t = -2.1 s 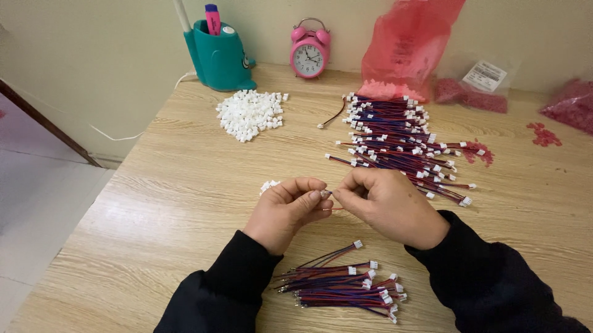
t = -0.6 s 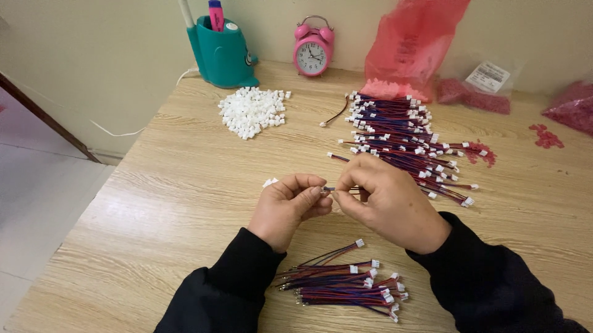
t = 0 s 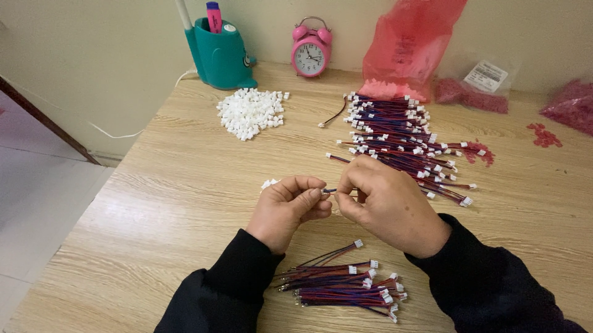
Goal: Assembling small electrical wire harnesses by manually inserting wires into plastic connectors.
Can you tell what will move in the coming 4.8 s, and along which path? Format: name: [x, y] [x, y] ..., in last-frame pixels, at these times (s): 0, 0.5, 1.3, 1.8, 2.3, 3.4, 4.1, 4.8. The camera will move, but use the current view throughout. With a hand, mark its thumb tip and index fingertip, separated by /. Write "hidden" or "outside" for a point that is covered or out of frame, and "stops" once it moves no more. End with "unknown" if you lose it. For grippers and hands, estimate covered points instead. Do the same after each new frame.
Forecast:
red, blue and black wire harness: [326, 257] [326, 257] [326, 257] [344, 226] [366, 219] [351, 194] [346, 197] [350, 209]
left hand: [318, 191]/[322, 185] [317, 191]/[321, 184] [323, 195]/[328, 184] [345, 207]/[352, 204] [354, 217]/[353, 226] [327, 196]/[327, 191] [326, 192]/[326, 194] [300, 207]/[297, 197]
right hand: [341, 196]/[350, 201] [333, 193]/[342, 200] [353, 246]/[346, 237] [364, 222]/[366, 219] [364, 225]/[362, 214] [350, 194]/[351, 201] [341, 196]/[336, 191] [341, 197]/[337, 201]

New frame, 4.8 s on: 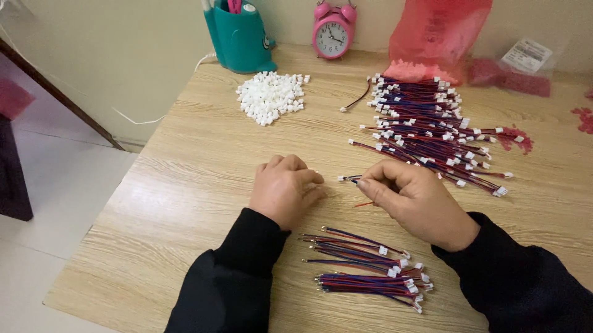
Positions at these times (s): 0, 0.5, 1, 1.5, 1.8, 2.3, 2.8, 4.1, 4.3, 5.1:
small white plastic connector: hidden [326, 173] [343, 180] [346, 183] [348, 183] [351, 185] [344, 176] [342, 181] stops
left hand: [320, 193]/[317, 182] [325, 176]/[325, 170] [339, 175]/[347, 173] [342, 175]/[351, 181] [343, 176]/[351, 181] [350, 181]/[351, 186] [338, 171]/[342, 176] [339, 176]/[341, 169] stops
right hand: [365, 182]/[360, 186] [364, 185]/[359, 188] [366, 190]/[364, 192] [367, 189]/[367, 192] [368, 188]/[369, 191] [365, 191]/[366, 194] [361, 180]/[354, 182] [367, 186]/[371, 193] stops

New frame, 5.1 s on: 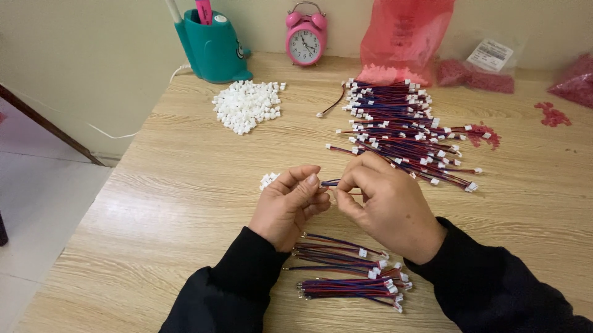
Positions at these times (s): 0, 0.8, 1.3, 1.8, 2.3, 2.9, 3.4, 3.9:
red, blue and black wire harness: [348, 188] [349, 188] [350, 188] [351, 186] [365, 166] [370, 165] [370, 165] hidden
red, blue and black wire harness: [344, 241] [344, 241] [344, 241] [344, 241] [344, 241] [360, 241] [365, 229] [351, 161]
small white plastic connector: [319, 183] [321, 183] [323, 184] [326, 182] [337, 161] [337, 158] [337, 158] hidden
left hand: [314, 178]/[317, 171] [316, 179]/[319, 172] [318, 181]/[321, 174] [322, 181]/[324, 175] [311, 174]/[312, 163] [349, 245]/[354, 220] [342, 249]/[349, 231] [333, 177]/[337, 160]
right hand: [339, 189]/[344, 195] [339, 188]/[346, 195] [339, 188]/[346, 195] [333, 187]/[341, 192] [354, 182]/[350, 176] [379, 249]/[384, 244] [387, 224]/[387, 221] [355, 163]/[347, 159]

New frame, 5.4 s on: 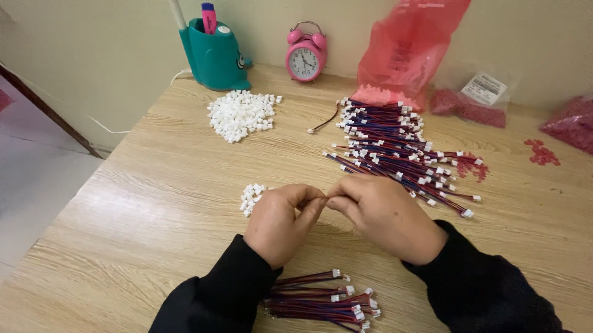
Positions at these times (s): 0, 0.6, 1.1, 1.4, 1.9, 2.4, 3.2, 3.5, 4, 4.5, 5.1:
red, blue and black wire harness: [341, 199] [336, 194] [337, 189] [339, 196] [341, 193] [333, 201] [336, 215] [337, 213] [349, 207] [346, 212] [345, 211]
left hand: [321, 203]/[326, 201] [316, 194]/[317, 188] [311, 185]/[316, 188] [311, 187]/[316, 194] [312, 187]/[318, 188] [314, 197]/[316, 197] [280, 198]/[274, 191] [284, 193]/[279, 196] [307, 199]/[307, 193] [307, 206]/[311, 197] [309, 209]/[313, 201]
right hand: [329, 201]/[329, 201] [343, 194]/[341, 197] [341, 186]/[337, 192] [330, 197]/[328, 194] [333, 193]/[330, 194] [326, 203]/[321, 204] [325, 212]/[327, 220] [324, 211]/[326, 220] [335, 205]/[340, 216] stops

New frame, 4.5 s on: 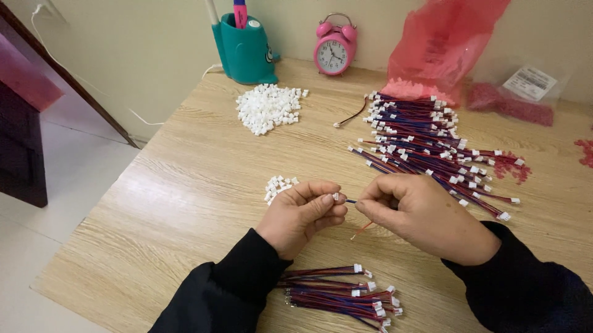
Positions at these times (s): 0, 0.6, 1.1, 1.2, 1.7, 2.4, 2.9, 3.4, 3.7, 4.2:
right hand: [359, 206]/[363, 216] [357, 204]/[364, 215] [365, 206]/[369, 214] [366, 208]/[372, 216] [359, 207]/[365, 215] [354, 204]/[355, 210] [348, 201]/[348, 206] [348, 209]/[351, 207] [355, 198]/[361, 203] [359, 197]/[363, 201]

